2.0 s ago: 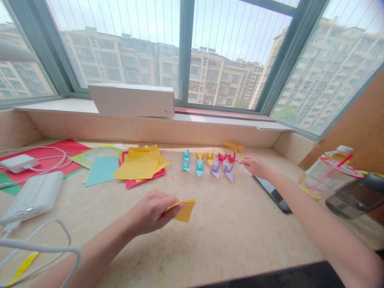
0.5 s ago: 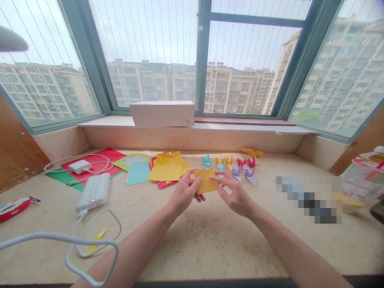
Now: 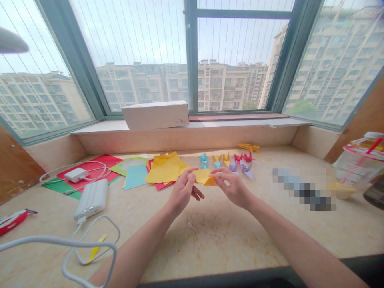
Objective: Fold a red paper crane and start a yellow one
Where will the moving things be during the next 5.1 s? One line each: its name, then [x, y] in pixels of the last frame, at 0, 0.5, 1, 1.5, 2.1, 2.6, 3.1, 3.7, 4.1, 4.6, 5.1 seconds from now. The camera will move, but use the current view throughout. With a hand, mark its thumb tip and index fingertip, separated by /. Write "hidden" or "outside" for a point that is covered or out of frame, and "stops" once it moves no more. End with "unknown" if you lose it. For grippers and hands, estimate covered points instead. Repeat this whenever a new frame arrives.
left hand: [196, 173]/[199, 170] [197, 174]/[197, 167] [201, 178]/[201, 168] [204, 181]/[202, 171] [200, 179]/[202, 172] [197, 177]/[199, 170] [197, 175]/[196, 169] [198, 176]/[198, 169] [201, 180]/[198, 174] [197, 175]/[196, 173] [198, 175]/[200, 173]
right hand: [215, 178]/[208, 179] [214, 184]/[206, 176] [210, 190]/[204, 175] [217, 180]/[209, 176] [214, 184]/[212, 164] [211, 187]/[209, 167] [212, 187]/[209, 175] [214, 183]/[209, 171] [213, 180]/[211, 173] [213, 183]/[214, 185] [216, 182]/[209, 187]

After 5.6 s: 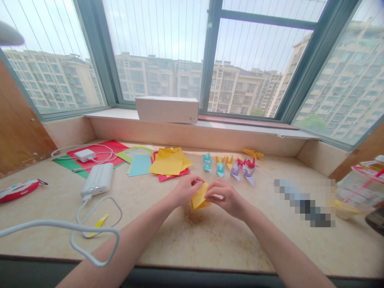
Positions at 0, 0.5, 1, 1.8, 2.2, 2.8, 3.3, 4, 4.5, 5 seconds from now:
left hand: [202, 183]/[206, 186] [199, 204]/[199, 205] [196, 207]/[199, 209] [193, 213]/[204, 213] [194, 217]/[204, 213] [196, 210]/[197, 217] [193, 220]/[206, 210] [193, 216]/[203, 211] stops
right hand: [206, 199]/[205, 199] [206, 208]/[204, 209] [205, 198]/[204, 201] [208, 200]/[208, 206] [207, 198]/[210, 205] [207, 197]/[211, 202] [208, 196]/[213, 199] [207, 197]/[210, 196] [258, 152]/[259, 152] [250, 162]/[251, 161]

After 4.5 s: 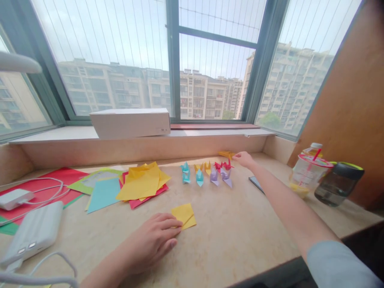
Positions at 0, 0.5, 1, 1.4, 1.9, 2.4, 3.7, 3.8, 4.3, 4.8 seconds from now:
right hand: [232, 156]/[233, 155] [227, 165]/[228, 164] [228, 165]/[228, 164] [231, 165]/[231, 164] stops

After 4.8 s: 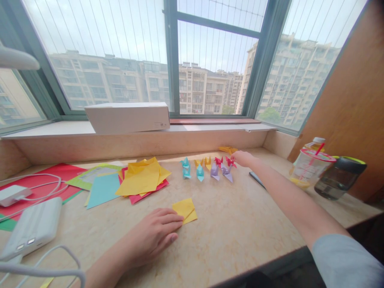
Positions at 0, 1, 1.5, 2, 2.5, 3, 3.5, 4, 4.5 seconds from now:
right hand: [232, 162]/[232, 159] [234, 164]/[233, 160] [232, 161]/[231, 158] [231, 160]/[230, 158] [232, 161]/[231, 159] [235, 160]/[232, 158] [237, 158]/[230, 157] [242, 161]/[237, 164] [188, 207]/[187, 205]

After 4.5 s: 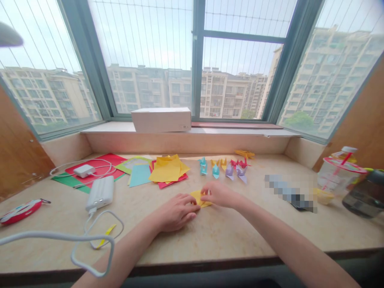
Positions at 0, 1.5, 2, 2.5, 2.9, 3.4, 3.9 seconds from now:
folded yellow origami paper: [200, 198] [203, 185] [203, 186] [203, 185] [203, 185] [204, 185] [207, 186]
left hand: [194, 215]/[201, 212] [203, 181]/[203, 185] [203, 180]/[205, 187] [202, 179]/[205, 185] [199, 176]/[205, 181] [200, 177]/[202, 183] [204, 180]/[203, 189]
right hand: [204, 196]/[204, 195] [207, 183]/[209, 174] [207, 185]/[205, 180] [208, 184]/[206, 183] [209, 186]/[202, 184] [210, 186]/[203, 186] [208, 187]/[207, 189]

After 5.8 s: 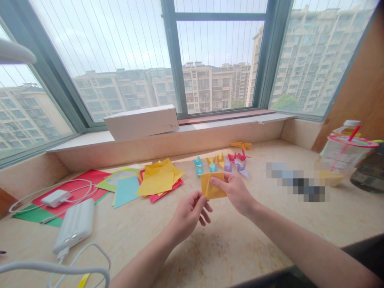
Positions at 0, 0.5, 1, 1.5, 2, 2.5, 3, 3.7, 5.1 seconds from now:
folded yellow origami paper: [212, 186] [207, 188] [202, 191] [201, 194] [200, 195] [202, 195] [202, 202] [201, 199] [200, 203]
left hand: [209, 196]/[208, 205] [210, 197]/[211, 207] [210, 196]/[212, 202] [203, 190]/[207, 195] [203, 190]/[207, 193] [211, 196]/[210, 198] [204, 193]/[209, 201] [209, 198]/[210, 195] [208, 195]/[206, 203]
right hand: [212, 179]/[208, 178] [208, 185]/[206, 181] [208, 186]/[208, 182] [207, 188]/[205, 178] [206, 190]/[203, 179] [206, 190]/[202, 186] [207, 192]/[205, 192] [208, 190]/[205, 189] [210, 198]/[197, 193]

